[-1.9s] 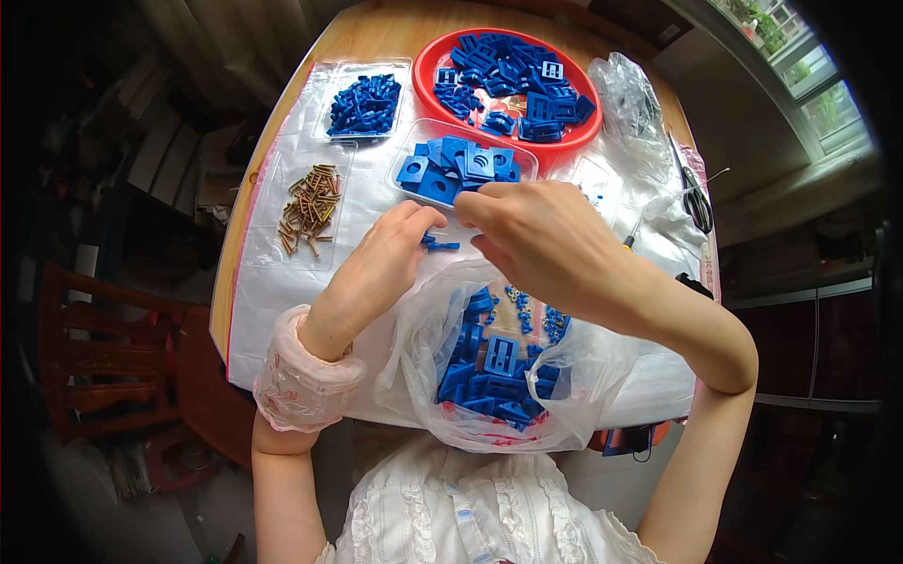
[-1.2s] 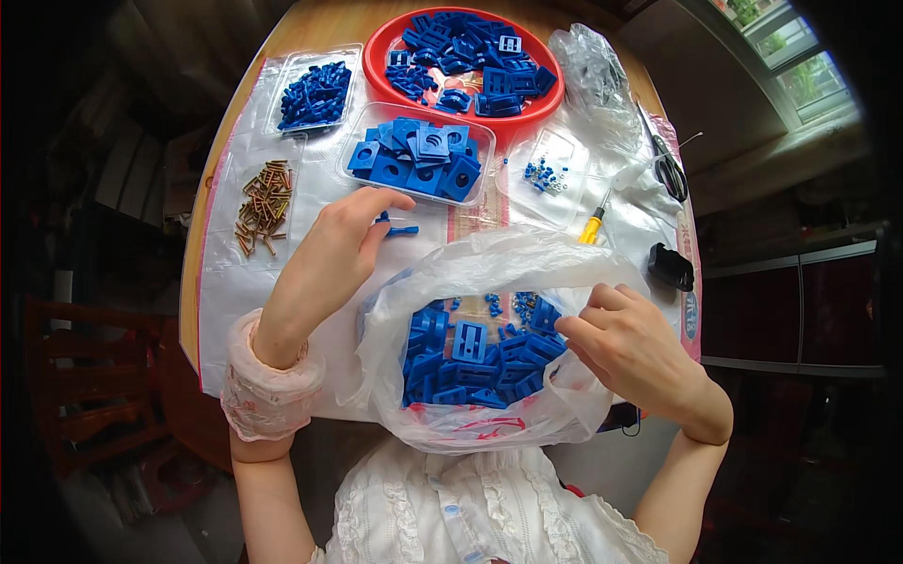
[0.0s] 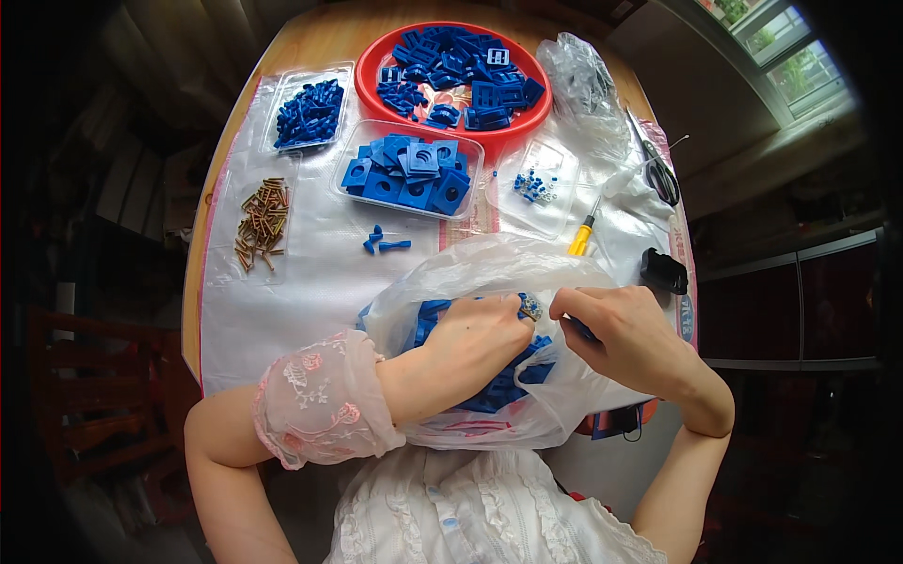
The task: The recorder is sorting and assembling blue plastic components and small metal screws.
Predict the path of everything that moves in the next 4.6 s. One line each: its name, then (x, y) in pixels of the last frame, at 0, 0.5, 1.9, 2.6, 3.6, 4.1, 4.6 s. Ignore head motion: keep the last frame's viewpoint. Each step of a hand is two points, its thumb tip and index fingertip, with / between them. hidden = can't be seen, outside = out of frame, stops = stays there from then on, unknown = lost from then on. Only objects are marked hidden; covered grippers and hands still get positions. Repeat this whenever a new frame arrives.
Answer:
bunch of blue plastic plates: (580, 330) hidden hidden hidden hidden (562, 316) (514, 96)
bunch of blue plastic plates: hidden hidden hidden hidden hidden (479, 290) (464, 89)
left hand: (501, 342)/(510, 333) (493, 336)/(502, 325) (448, 376)/(470, 353) (469, 336)/(469, 329) (513, 349)/(511, 325) (506, 317)/(498, 295) (479, 74)/(471, 80)
right hand: (570, 327)/(569, 315) (554, 336)/(544, 319) (550, 366)/(543, 328) (539, 348)/(541, 329) (552, 370)/(557, 348) (547, 350)/(581, 330) (500, 96)/(510, 106)

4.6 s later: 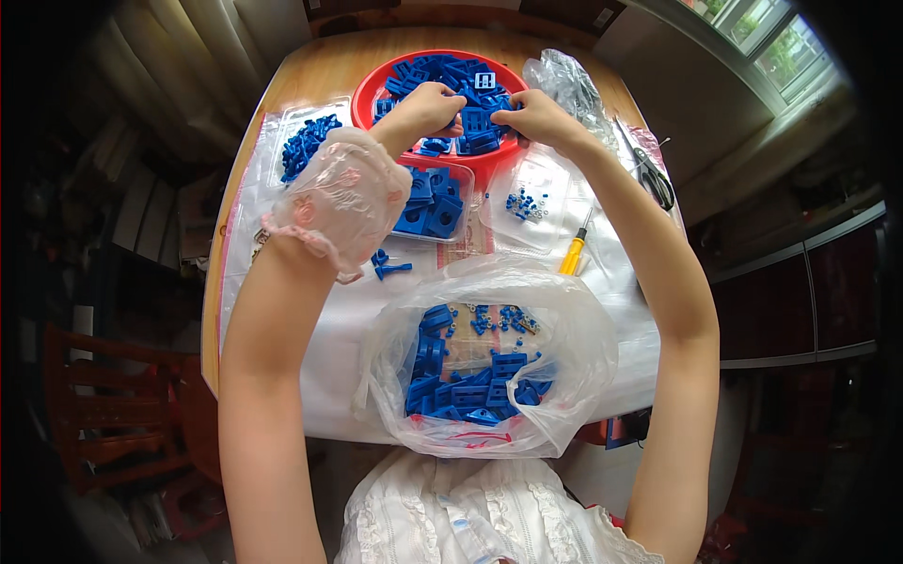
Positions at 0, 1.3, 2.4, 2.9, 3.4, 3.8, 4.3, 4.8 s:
left hand: (467, 97)/(460, 103) (451, 244)/(456, 226) (455, 484)/(469, 471) (432, 394)/(447, 373) (450, 377)/(471, 374) (451, 381)/(459, 373) (464, 371)/(472, 357) (352, 285)/(355, 274)
right hand: (489, 116)/(499, 125) (512, 380)/(509, 368) (510, 408)/(486, 371) (521, 416)/(494, 368) (526, 417)/(499, 374) (531, 417)/(495, 369) (518, 422)/(489, 375) (534, 403)/(500, 377)

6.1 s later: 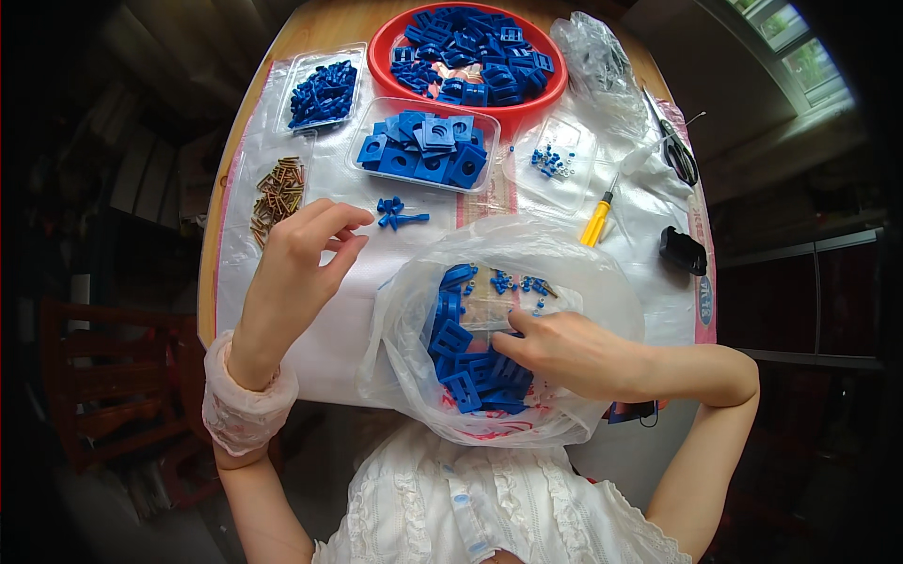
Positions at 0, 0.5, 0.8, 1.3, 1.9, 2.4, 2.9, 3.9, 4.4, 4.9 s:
bunch of blue plastic plates: hidden hidden hidden hidden (577, 305) (585, 275) (532, 49) hidden hidden hidden
bunch of blue plastic plates: hidden hidden hidden hidden hidden hidden hidden (445, 336) (484, 338) (511, 338)
left hand: (360, 242)/(369, 222) (483, 385)/(494, 364) (512, 376)/(492, 349) (504, 381)/(487, 346) (497, 376)/(496, 348) (499, 365)/(507, 346) (493, 362)/(504, 348) (483, 375)/(477, 370) (495, 362)/(488, 345) (504, 360)/(500, 325)
right hand: (546, 368)/(505, 341) (558, 339)/(540, 319) (581, 357)/(559, 337) (569, 356)/(554, 343) (562, 314)/(558, 295) (567, 271)/(561, 252) (516, 52)/(531, 41) (552, 361)/(541, 348) (553, 359)/(544, 345) (567, 372)/(551, 349)

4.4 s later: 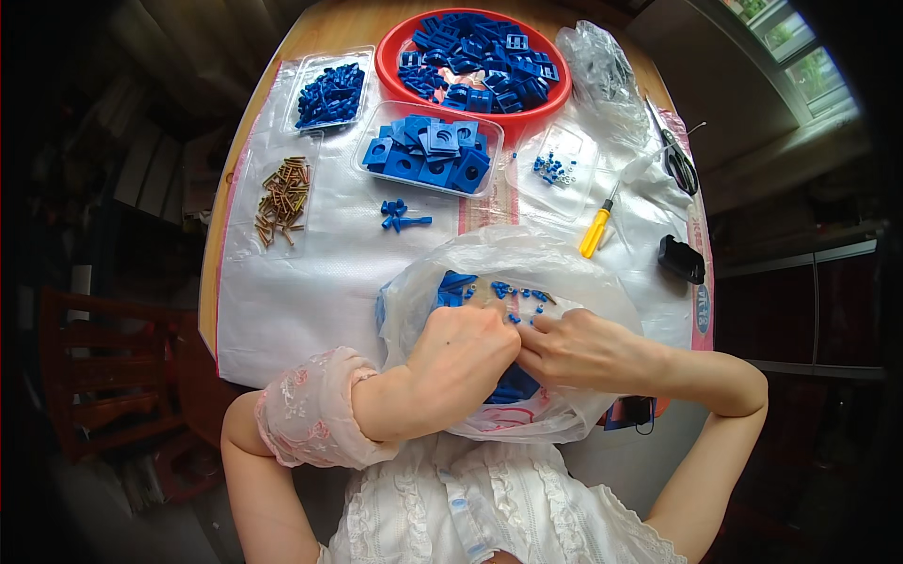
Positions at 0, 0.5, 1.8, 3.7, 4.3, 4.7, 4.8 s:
bunch of blue plastic plates: (481, 340) (508, 341) (454, 332) hidden hidden hidden hidden
left hand: (492, 365)/(485, 348) (500, 363)/(497, 328) (465, 312)/(514, 306) (483, 359)/(489, 328) (501, 371)/(508, 339) stops
right hand: (549, 363)/(540, 349) (563, 375)/(547, 353) (521, 381)/(522, 344) (541, 373)/(552, 350) (540, 377)/(555, 355) (556, 371)/(568, 353) (561, 368)/(573, 349)

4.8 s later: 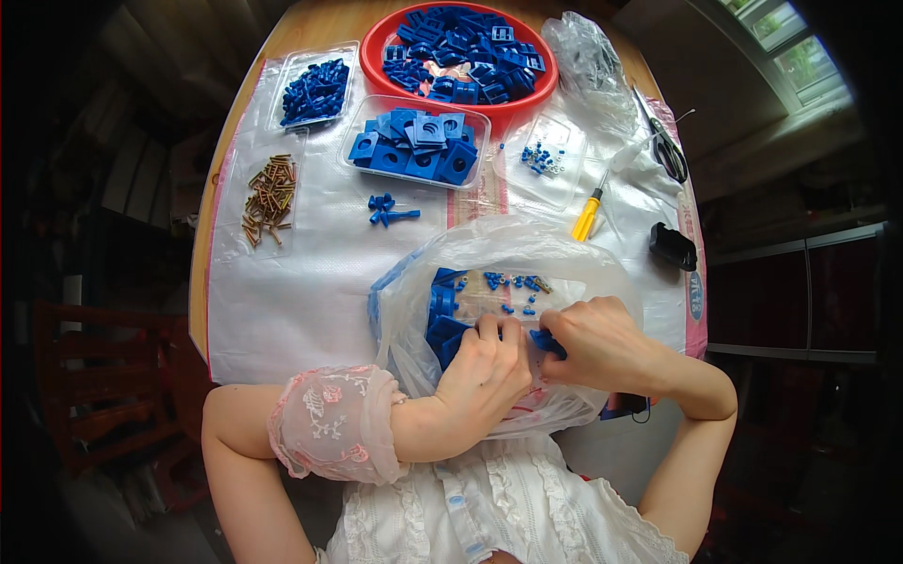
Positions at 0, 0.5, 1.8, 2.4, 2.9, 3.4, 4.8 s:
bunch of blue plastic plates: (547, 343) (589, 147) hidden hidden hidden hidden hidden
bunch of blue plastic plates: hidden hidden (484, 78) (494, 39) hidden hidden hidden
left hand: (497, 363)/(506, 329) (493, 367)/(505, 332) (488, 110)/(505, 80) (522, 30)/(491, 18) (427, 21)/(438, 15) (447, 409)/(466, 364) (416, 405)/(426, 393)
right hand: (555, 359)/(567, 339) (568, 164)/(570, 136) (596, 123)/(588, 108) (604, 235)/(601, 225) (594, 327)/(591, 306) (502, 366)/(492, 321) (486, 393)/(462, 374)

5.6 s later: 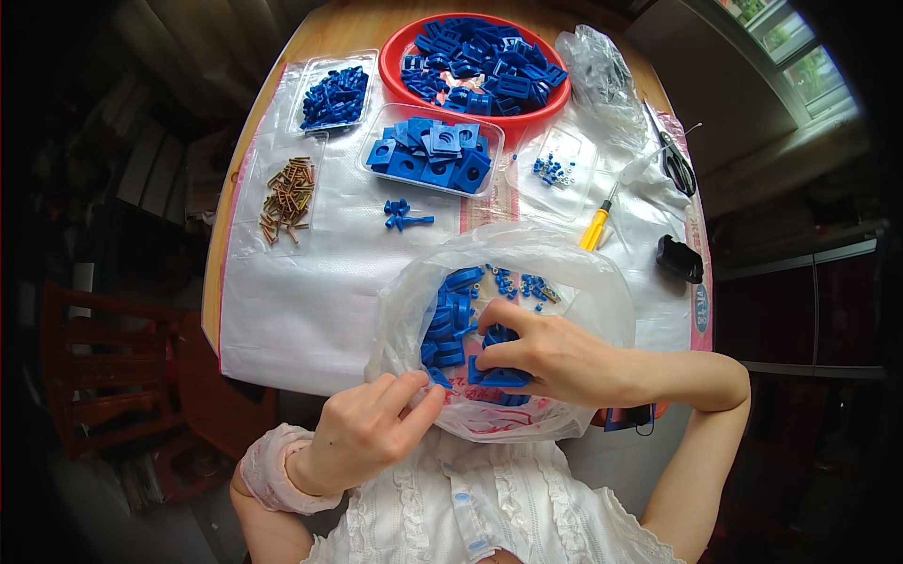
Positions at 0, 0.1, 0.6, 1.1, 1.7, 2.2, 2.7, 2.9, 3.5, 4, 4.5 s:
bunch of blue plastic plates: (498, 361) (484, 364) (462, 376) (488, 372) stops
small blue plastic peg: hidden hidden hidden hidden hidden hidden (499, 296) (486, 282) (446, 238) (413, 204) (413, 204)
left hand: (414, 413)/(431, 392) (416, 414)/(434, 394) (409, 407)/(434, 383) (433, 356)/(452, 332) (435, 345)/(438, 340) (458, 304)/(450, 302) (464, 320)/(457, 312) (463, 320)/(457, 313) (462, 326)/(471, 312) (464, 326)/(478, 309) (483, 319)/(483, 311)
right hand: (506, 390)/(486, 367) (491, 395)/(475, 370) (491, 399)/(444, 367) (504, 334)/(486, 325) (482, 314)/(465, 292) (494, 314)/(488, 299) (509, 306)/(501, 295) (534, 331)/(522, 316) (435, 209)/(425, 207) (439, 203)/(436, 200) (554, 339)/(540, 319)

